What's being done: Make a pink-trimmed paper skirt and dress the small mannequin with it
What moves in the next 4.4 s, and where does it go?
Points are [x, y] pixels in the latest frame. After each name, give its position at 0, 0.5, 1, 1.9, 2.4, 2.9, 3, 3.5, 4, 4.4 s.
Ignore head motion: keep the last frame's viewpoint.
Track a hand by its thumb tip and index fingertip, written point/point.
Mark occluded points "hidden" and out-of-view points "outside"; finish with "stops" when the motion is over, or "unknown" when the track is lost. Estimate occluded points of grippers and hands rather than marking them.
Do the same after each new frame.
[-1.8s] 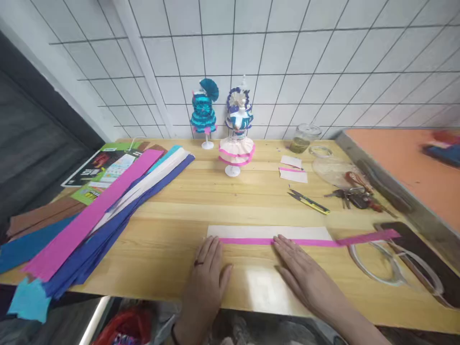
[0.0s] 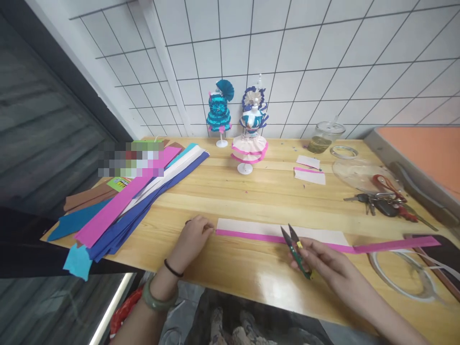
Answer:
yellow and green thread snips: [296, 251] [294, 267] [282, 282] [215, 270] [212, 264] [211, 259] [212, 259] [210, 262] [235, 261] [306, 208]
left hand: [212, 228]/[213, 232] [212, 227]/[211, 235] [215, 229]/[213, 232] [213, 233]/[213, 223] [213, 231]/[213, 219] [213, 231]/[212, 219] [213, 231]/[213, 220] [201, 223]/[203, 217] [211, 205]/[207, 213] [270, 210]/[265, 217]
right hand: [302, 250]/[293, 255] [298, 263]/[285, 263] [276, 264]/[272, 273] [214, 252]/[207, 259] [211, 243]/[208, 252] [211, 240]/[208, 248] [211, 241]/[209, 249] [209, 243]/[204, 251] [239, 248]/[229, 258] [279, 211]/[292, 210]

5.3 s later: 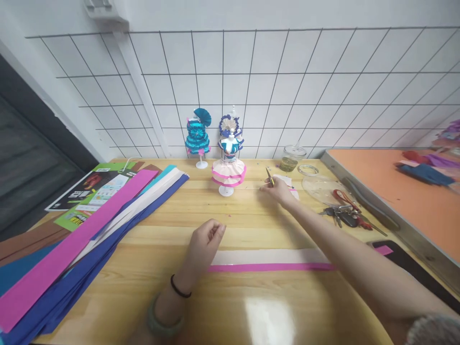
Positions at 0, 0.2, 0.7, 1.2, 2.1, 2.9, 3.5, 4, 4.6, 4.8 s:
yellow and green thread snips: [271, 178] [265, 171] [262, 171] [263, 169] [277, 170] [331, 295] [366, 301] [363, 295] [370, 299] [369, 298]
cream paper strip with pink trim: [267, 260] [267, 260] [267, 260] [267, 260] [267, 260] [272, 259] [282, 259] [288, 265] [283, 260] [275, 262]
narrow pink paper offcut: [383, 250] [383, 250] [383, 250] [383, 250] [383, 250] [320, 248] [349, 253] [348, 252] [354, 254] [353, 254]
left hand: [225, 227]/[222, 237] [213, 224]/[211, 235] [210, 224]/[210, 234] [211, 226]/[211, 234] [211, 226]/[212, 234] [244, 247]/[240, 240] [277, 257]/[267, 249] [263, 271]/[253, 260] [245, 277]/[240, 271] [227, 281]/[222, 280]
right hand: [260, 189]/[264, 184] [259, 176]/[261, 175] [259, 178]/[261, 175] [262, 178]/[264, 174] [268, 180]/[270, 174] [329, 298]/[307, 271] [353, 293]/[341, 268] [353, 296]/[340, 275] [355, 298]/[343, 285] [357, 300]/[344, 289]

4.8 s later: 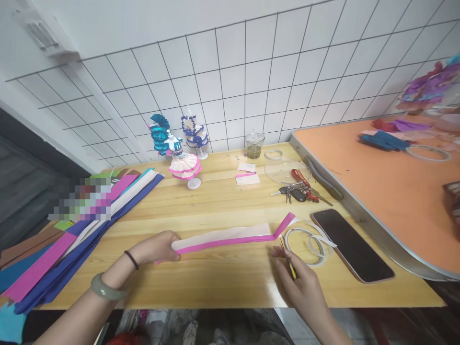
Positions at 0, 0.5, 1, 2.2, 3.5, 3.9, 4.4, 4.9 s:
yellow and green thread snips: [290, 260] [288, 261] [258, 300] [260, 263] [279, 272] [279, 274] [284, 277] [289, 286]
cream paper strip with pink trim: [216, 239] [209, 241] [209, 240] [192, 241] [204, 250] [203, 254] [206, 253] [209, 262]
narrow pink paper offcut: [284, 225] [264, 235] [263, 238] [243, 239] [267, 236] [269, 239] [278, 244] [284, 248]
left hand: [177, 258]/[173, 257] [180, 272]/[177, 265] [176, 261]/[177, 256] [161, 266]/[167, 258] [163, 291]/[172, 277] [160, 293]/[168, 281] [161, 294]/[171, 282] [163, 314]/[170, 298]
right hand: [278, 262]/[274, 256] [277, 262]/[273, 255] [254, 302]/[240, 289] [250, 250]/[250, 236] [267, 256]/[267, 241] [269, 261]/[267, 244] [274, 262]/[272, 245] [281, 271]/[276, 252]

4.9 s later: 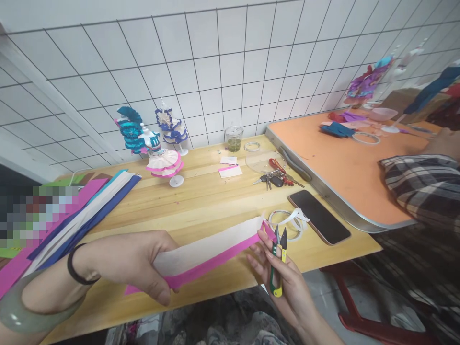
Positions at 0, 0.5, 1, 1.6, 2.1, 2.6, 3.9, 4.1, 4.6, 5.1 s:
yellow and green thread snips: [277, 261] [265, 269] [258, 266] [246, 255] [246, 241] [249, 233] [272, 231] [263, 231] [259, 227] [252, 271]
cream paper strip with pink trim: [203, 255] [178, 263] [171, 262] [167, 258] [166, 254] [171, 250] [169, 252] [169, 252] [168, 251] [163, 252]
narrow pink paper offcut: [269, 230] [251, 247] [237, 253] [220, 261] [222, 270] [227, 263] [248, 262] [249, 261] [249, 260] [239, 253]
white double-sided tape roll: [285, 226] [285, 226] [285, 226] [285, 226] [250, 227] [248, 219] stops
left hand: [160, 316]/[166, 299] [128, 308]/[129, 296] [121, 296]/[115, 291] [131, 272]/[118, 285] [126, 269]/[114, 282] unknown
right hand: [269, 249]/[263, 234] [253, 261]/[245, 249] [244, 266]/[237, 260] [236, 256]/[240, 254] [246, 244]/[240, 242] [239, 235]/[244, 235] [251, 233]/[263, 235] [248, 234]/[255, 233] [253, 230]/[254, 232] [250, 250]/[239, 267]

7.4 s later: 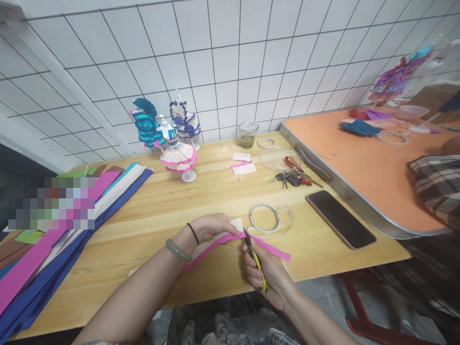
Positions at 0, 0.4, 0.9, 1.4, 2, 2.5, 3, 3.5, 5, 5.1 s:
yellow and green thread snips: [255, 261] [250, 269] [264, 229] [263, 181] [215, 202] [209, 195] stops
cream paper strip with pink trim: [205, 249] [186, 249] [154, 259] [152, 243] [162, 216] [167, 219] [196, 228] [211, 212] [215, 177] [215, 178]
white double-sided tape roll: [264, 218] [264, 218] [263, 218] [258, 181] [255, 178] stops
left hand: [243, 238]/[240, 238] [222, 226]/[215, 231] [186, 225]/[186, 230] [185, 213]/[185, 213] [195, 194]/[197, 188] [199, 205]/[210, 188] [211, 199]/[215, 165] [224, 208]/[226, 208] [224, 198]/[227, 201] [224, 198]/[227, 201]
right hand: [249, 236]/[245, 250] [243, 242]/[231, 258] [271, 231]/[266, 233] [270, 191]/[262, 188] [218, 214]/[217, 202] [194, 189]/[200, 178] [210, 174]/[218, 158] [229, 146]/[232, 134] [232, 142]/[231, 129] [230, 137]/[227, 126]

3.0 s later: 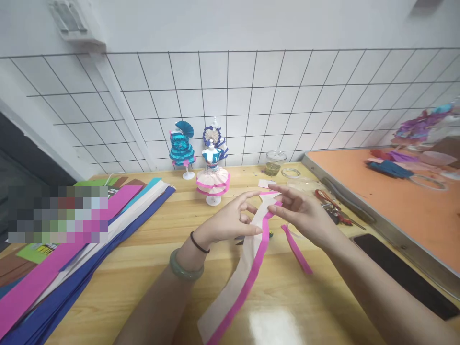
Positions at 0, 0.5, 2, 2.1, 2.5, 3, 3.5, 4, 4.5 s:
yellow and green thread snips: [248, 241] [248, 241] [248, 241] [248, 241] [248, 241] [282, 264] [294, 231] [283, 231] [284, 236]
cream paper strip with pink trim: [247, 268] [260, 249] [250, 204] [251, 206] [243, 199] [247, 200] [246, 200] [246, 194] [244, 200]
left hand: [263, 233]/[261, 193] [279, 247]/[275, 245] [263, 230]/[262, 233] [263, 230]/[263, 234] [253, 214]/[253, 216] [257, 221]/[257, 213] [259, 220]/[255, 211] [259, 210]/[251, 193] [262, 213]/[253, 201]
right hand: [269, 206]/[266, 187] [280, 176]/[279, 163] [265, 169]/[263, 156] [263, 164]/[260, 153] [260, 219]/[257, 224] [283, 270]/[270, 270] [280, 221]/[276, 230] [273, 221]/[267, 232] [274, 225]/[267, 235]

